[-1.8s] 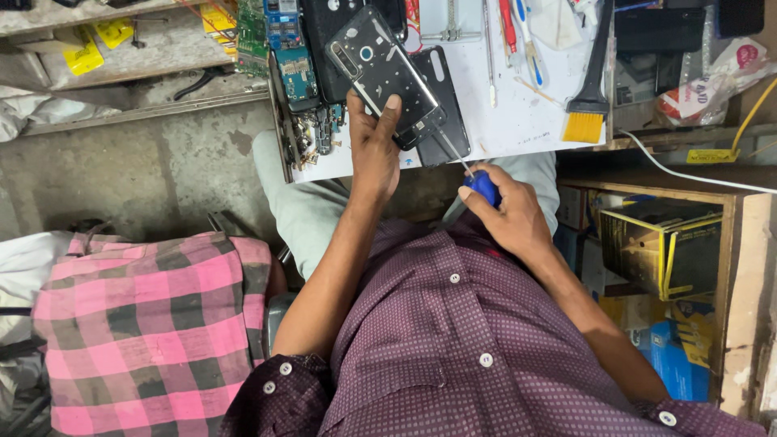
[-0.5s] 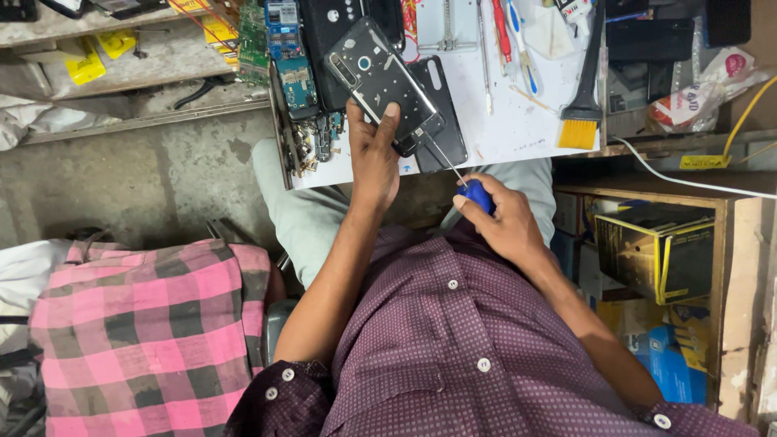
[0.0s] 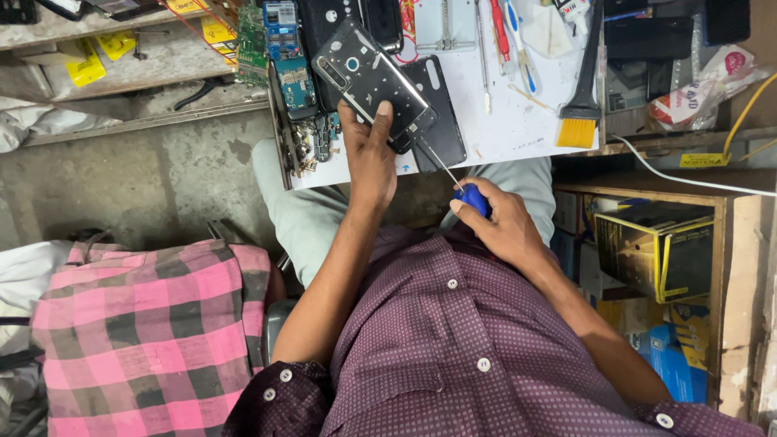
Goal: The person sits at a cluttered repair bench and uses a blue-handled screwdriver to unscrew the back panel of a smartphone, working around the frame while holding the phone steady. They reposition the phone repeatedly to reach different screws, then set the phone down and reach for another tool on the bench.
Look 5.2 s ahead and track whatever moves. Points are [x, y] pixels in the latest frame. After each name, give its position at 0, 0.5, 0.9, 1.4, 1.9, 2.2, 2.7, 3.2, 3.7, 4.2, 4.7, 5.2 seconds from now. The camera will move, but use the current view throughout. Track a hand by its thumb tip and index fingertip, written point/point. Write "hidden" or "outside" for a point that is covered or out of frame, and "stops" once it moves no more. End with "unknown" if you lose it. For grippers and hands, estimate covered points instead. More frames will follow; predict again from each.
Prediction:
black smartphone with back cover removed: [374, 85] [372, 84] [373, 84] [381, 88] [376, 88] [383, 81] [410, 89] [416, 108] [411, 104] [421, 92] stops
blue-handled screwdriver: [469, 197] [468, 198] [466, 198] [467, 192] [491, 175] [478, 182] [461, 189] [451, 195] [454, 208] [454, 195] stops
left hand: [384, 105]/[367, 82] [385, 107]/[365, 84] [385, 109]/[365, 85] [389, 109]/[372, 85] [399, 108]/[371, 80] [383, 96]/[367, 58] [387, 92]/[393, 71] [396, 103]/[404, 79] [391, 99]/[398, 74] stops
right hand: [454, 207]/[460, 191] [454, 206]/[460, 190] [453, 207]/[459, 190] [453, 200]/[455, 185] [477, 186]/[479, 164] [464, 196]/[467, 165] [448, 205]/[454, 171] [439, 210]/[446, 170] [441, 226]/[448, 192] [437, 207]/[446, 181] stops

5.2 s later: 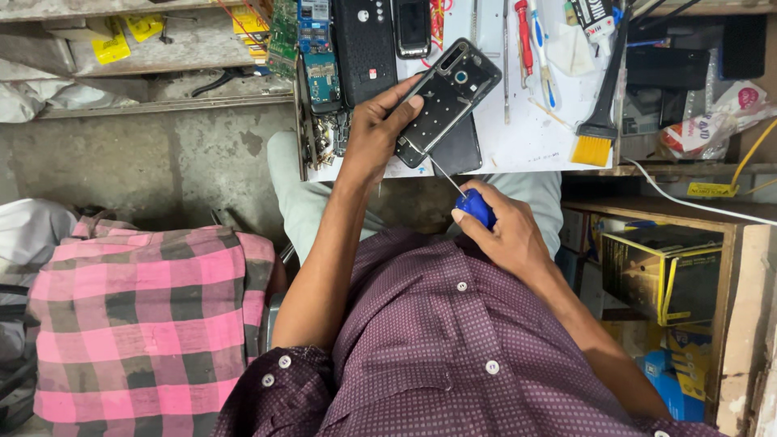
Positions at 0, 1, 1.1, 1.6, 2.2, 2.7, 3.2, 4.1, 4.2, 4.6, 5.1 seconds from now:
left hand: [419, 102]/[424, 78] [416, 100]/[420, 76] [415, 101]/[421, 78] [416, 101]/[423, 79] [416, 102]/[423, 79] [421, 108]/[428, 88] stops

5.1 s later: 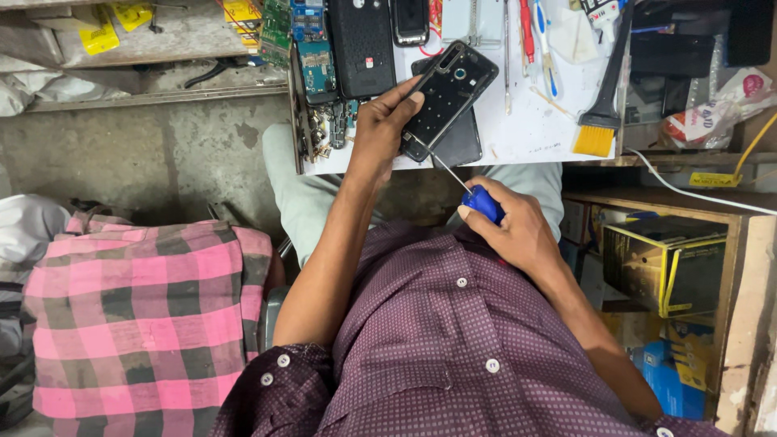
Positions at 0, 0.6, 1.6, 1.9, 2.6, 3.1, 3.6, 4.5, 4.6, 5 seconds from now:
blue-handled screwdriver: [478, 200] [478, 201] [478, 201] [481, 198] [487, 191] [487, 193] [493, 186] stops
right hand: [462, 212]/[471, 184] [463, 212]/[471, 186] [463, 214]/[470, 185] [466, 215]/[473, 185] [471, 204]/[480, 178] [473, 203]/[481, 177] [479, 196]/[487, 171] stops

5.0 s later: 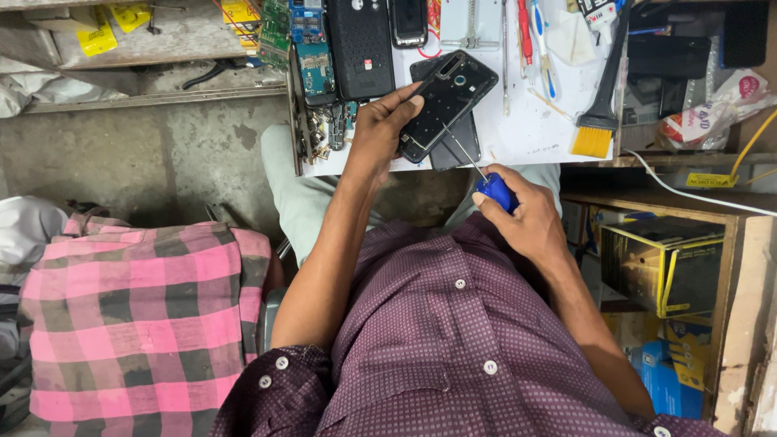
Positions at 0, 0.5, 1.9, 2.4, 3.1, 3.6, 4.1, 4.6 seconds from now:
black smartphone with back cover removed: [446, 106] [454, 105] [449, 107] [449, 108] [454, 106] [431, 97] [421, 92] [423, 103]
blue-handled screwdriver: [492, 188] [488, 190] [496, 192] [502, 186] [510, 181] [490, 178] [476, 178] [484, 179]
left hand: [418, 101]/[426, 84] [423, 104]/[432, 87] [421, 102]/[430, 87] [423, 103]/[431, 87] [428, 102]/[434, 82] [411, 103]/[404, 77] [404, 109]/[397, 80] [420, 120]/[416, 97]
right hand: [478, 198]/[487, 171] [477, 200]/[476, 176] [480, 201]/[489, 173] [486, 196]/[496, 169] [494, 189]/[507, 161] [475, 184]/[487, 162] [462, 185]/[468, 169] [470, 186]/[483, 165]

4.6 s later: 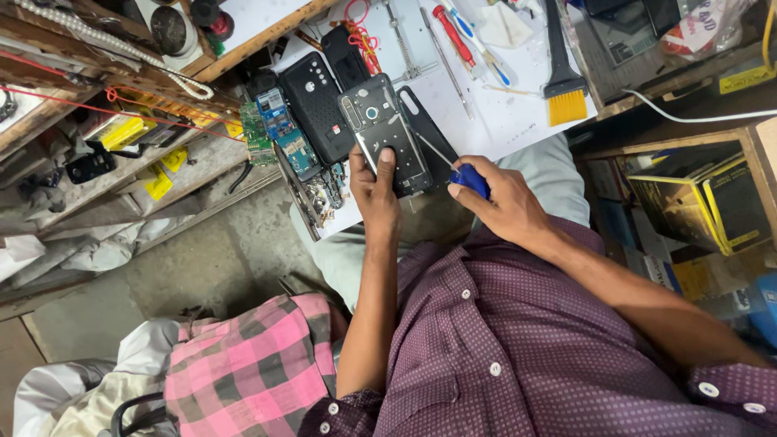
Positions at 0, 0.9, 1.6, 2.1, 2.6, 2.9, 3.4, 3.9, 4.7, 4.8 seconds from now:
black smartphone with back cover removed: [385, 136] [382, 146] [388, 150] [389, 152] [390, 152] [390, 152] [394, 154] stops
blue-handled screwdriver: [465, 178] [474, 175] [468, 178] [471, 180] [473, 173] [473, 172] [486, 155] stops
left hand: [387, 152]/[378, 133] [383, 157]/[361, 130] [388, 160]/[361, 126] [390, 161]/[361, 124] [390, 161]/[363, 124] [390, 162]/[364, 123] [395, 162]/[368, 122] stops
right hand: [452, 190]/[460, 166] [460, 189]/[466, 163] [455, 194]/[457, 168] [458, 197]/[460, 170] [460, 191]/[462, 165] [460, 188]/[462, 164] [470, 173]/[478, 152] [475, 170]/[479, 150] stops

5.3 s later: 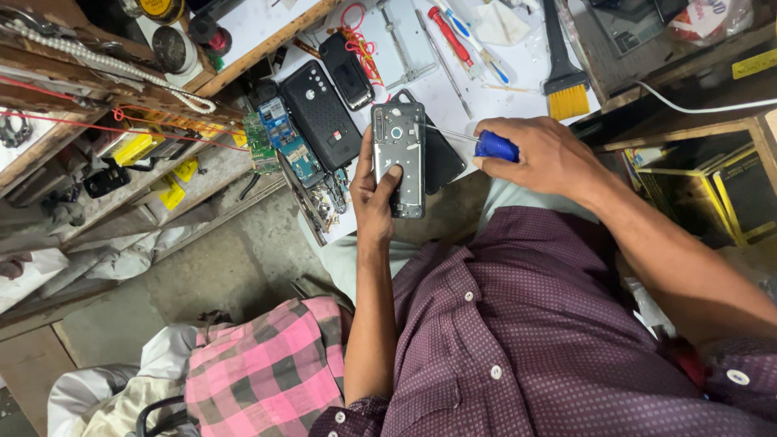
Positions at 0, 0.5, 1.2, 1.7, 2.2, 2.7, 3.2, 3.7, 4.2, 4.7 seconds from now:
black smartphone with back cover removed: [398, 160] [399, 161] [400, 161] [399, 162] [402, 164] [394, 162] [407, 204] [410, 207] stops
blue-handled screwdriver: [492, 146] [494, 139] [492, 139] [492, 140] [495, 128] [498, 145] [489, 180] [490, 180] [502, 168] [500, 176]
left hand: [398, 168]/[371, 130] [400, 169]/[373, 129] [400, 170]/[374, 130] [400, 170]/[374, 130] [402, 173]/[377, 131] [398, 173]/[382, 144] [413, 193]/[396, 163] [417, 199]/[398, 157] stops
right hand: [480, 167]/[482, 139] [482, 161]/[481, 132] [480, 160]/[481, 129] [483, 164]/[480, 132] [485, 148]/[488, 119] [482, 164]/[486, 132] [478, 195]/[479, 165] [480, 197]/[480, 163] [490, 186]/[491, 148] [489, 196]/[488, 155]

